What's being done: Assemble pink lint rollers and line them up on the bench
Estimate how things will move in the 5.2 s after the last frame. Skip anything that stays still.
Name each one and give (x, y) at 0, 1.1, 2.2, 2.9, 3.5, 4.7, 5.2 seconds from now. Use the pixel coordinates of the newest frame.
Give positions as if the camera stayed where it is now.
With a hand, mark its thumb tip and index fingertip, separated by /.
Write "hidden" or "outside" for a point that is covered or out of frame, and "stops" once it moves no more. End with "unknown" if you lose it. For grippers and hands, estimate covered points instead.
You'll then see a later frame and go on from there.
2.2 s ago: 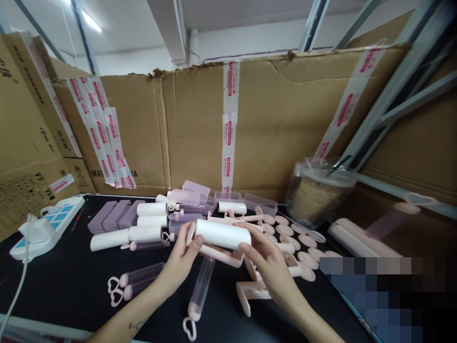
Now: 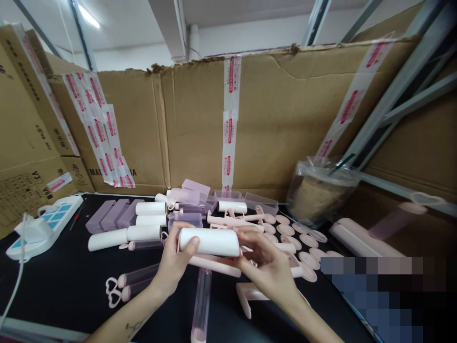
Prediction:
white lint roll: (209, 242) (207, 238) (216, 243) (193, 250) (206, 255) (205, 262) (207, 269)
pink round end cap: hidden hidden hidden (209, 250) (224, 260) hidden hidden
pink roller frame with heart handle: (211, 265) (209, 263) (225, 266) (232, 245) (208, 232) (207, 243) (211, 249)
left hand: (196, 236)/(192, 230) (203, 241)/(189, 230) (203, 238)/(201, 237) (203, 275)/(205, 239) (205, 264)/(204, 240) (206, 280)/(206, 251) (207, 284)/(209, 255)
right hand: (238, 251)/(235, 239) (232, 251)/(228, 228) (234, 236)/(229, 218) (221, 264)/(219, 222) (222, 273)/(221, 243) (215, 282)/(225, 269) (226, 280)/(223, 273)

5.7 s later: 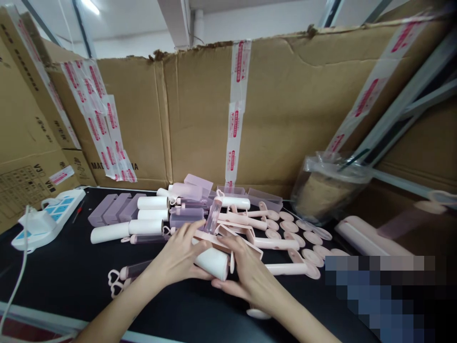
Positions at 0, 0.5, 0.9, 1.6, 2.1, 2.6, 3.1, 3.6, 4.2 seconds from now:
white lint roll: (211, 260) (208, 254) (213, 254) (223, 238) (187, 202) (204, 223) (238, 258) (242, 265) (251, 272)
pink roller frame with heart handle: (211, 238) (209, 237) (213, 235) (220, 221) (182, 221) (198, 242) (224, 271) (227, 273) (231, 280)
translucent purple roller cover: hidden hidden hidden hidden hidden hidden (291, 241) (272, 263) (259, 271)
left hand: (209, 272)/(208, 243) (217, 267)/(205, 234) (213, 263)/(219, 240) (213, 252)/(200, 215) (174, 215)/(182, 211) (192, 230)/(196, 233) (215, 250)/(219, 248) (221, 255)/(223, 255) (206, 247)/(217, 255)
right hand: (215, 281)/(218, 238) (220, 267)/(219, 240) (230, 269)/(227, 238) (261, 234)/(231, 221) (232, 202)/(214, 193) (215, 216)/(217, 198) (264, 196)/(253, 188) (233, 215)/(228, 219) (224, 231)/(218, 225)

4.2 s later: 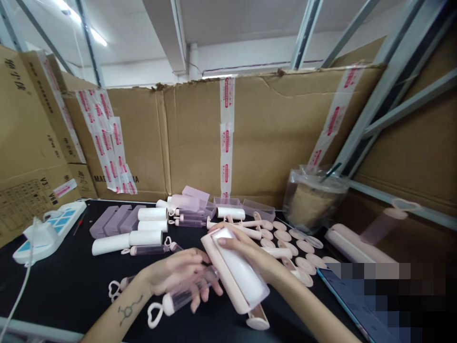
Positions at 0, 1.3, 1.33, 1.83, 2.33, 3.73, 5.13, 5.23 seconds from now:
white lint roll: (239, 268) (177, 204) (170, 198) (137, 196) hidden (145, 202) stops
pink roller frame with heart handle: (223, 274) (179, 193) (172, 188) (137, 190) hidden (145, 197) stops
translucent purple roller cover: (245, 267) (177, 209) (169, 202) (137, 198) hidden (145, 204) stops
pink U-shaped roller frame: (256, 317) (256, 317) (256, 317) hidden hidden (219, 274) (193, 246) (193, 245)
purple handle with heart loop: (177, 249) (177, 249) (177, 249) (177, 249) (177, 249) (177, 249) (214, 250) (214, 250)
left hand: (203, 252)/(213, 261) (168, 219)/(175, 223) (172, 221)/(177, 225) (200, 264)/(196, 265) (201, 280)/(191, 291) (211, 253)/(211, 241) (195, 235)/(195, 231) (197, 237)/(195, 231)
right hand: (219, 237)/(214, 233) (184, 203)/(185, 189) (177, 198)/(179, 184) (141, 189)/(141, 185) unknown

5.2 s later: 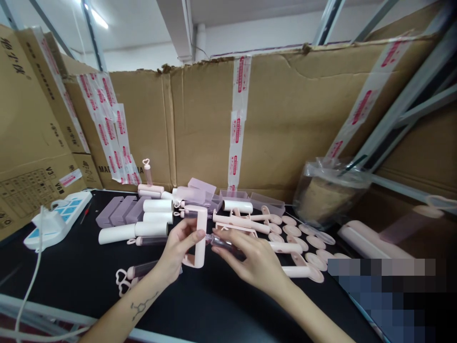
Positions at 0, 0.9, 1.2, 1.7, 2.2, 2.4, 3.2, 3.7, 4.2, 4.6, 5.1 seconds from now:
pink U-shaped roller frame: (200, 238) (204, 244) (206, 244) (209, 229) (211, 240) (213, 241) (191, 229) (203, 245) (206, 252) (210, 253) (210, 252)
purple handle with heart loop: (224, 244) (223, 250) (220, 252) (200, 271) (188, 278) (191, 279) (194, 258) hidden hidden hidden hidden
white lint roll: (238, 206) (238, 206) (238, 206) (238, 206) (238, 207) (237, 205) (223, 241) (222, 256) (227, 256) (230, 263) (227, 259)
pink round end cap: hidden hidden hidden hidden hidden hidden hidden (320, 262) (319, 252) (241, 230) (232, 238)
left hand: (205, 230)/(203, 224) (213, 242)/(212, 230) (213, 245)/(212, 229) (197, 222)/(212, 220) (208, 234)/(211, 235) (219, 257)/(214, 237) (219, 249)/(204, 232) (222, 269)/(216, 242) (226, 272)/(222, 245) (226, 275)/(224, 251) (225, 273)/(224, 254)
right hand: (217, 248)/(213, 233) (215, 250)/(211, 246) (214, 252)/(215, 247) (213, 254)/(205, 244) (249, 203)/(246, 202) (240, 203)/(239, 199) (225, 248)/(223, 235) (317, 249)/(311, 249) (324, 251)/(318, 249) (246, 234)/(240, 228) (244, 249)/(233, 240)

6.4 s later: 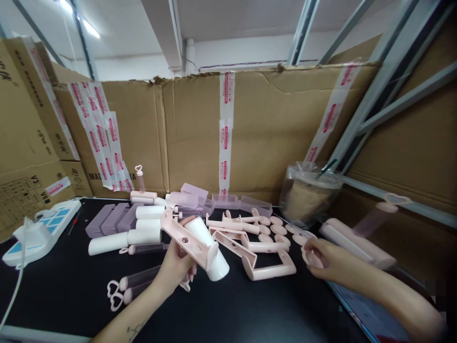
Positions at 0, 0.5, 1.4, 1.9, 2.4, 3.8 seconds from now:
pink U-shaped roller frame: (187, 240) (177, 233) (172, 239) (182, 241) (208, 241) (213, 265)
purple handle with heart loop: (187, 267) (188, 268) (189, 261) (194, 270) (197, 270) (215, 304)
white lint roll: (207, 248) (202, 241) (199, 236) (205, 241) (236, 224) (212, 244)
pink round end cap: (191, 220) (184, 220) (175, 223) (182, 226) (205, 218) (184, 246)
pink round end cap: (311, 256) (231, 308) (223, 247) (229, 253) hidden hidden
left hand: (202, 246)/(192, 229) (193, 234)/(187, 237) (192, 237)/(186, 232) (205, 245)/(193, 243) (200, 234)/(214, 249) (208, 244)/(203, 236)
right hand: (305, 258)/(303, 254) (232, 256)/(241, 264) (217, 250)/(217, 227) (218, 259)/(216, 235) (259, 224)/(251, 209) (239, 235)/(226, 225)

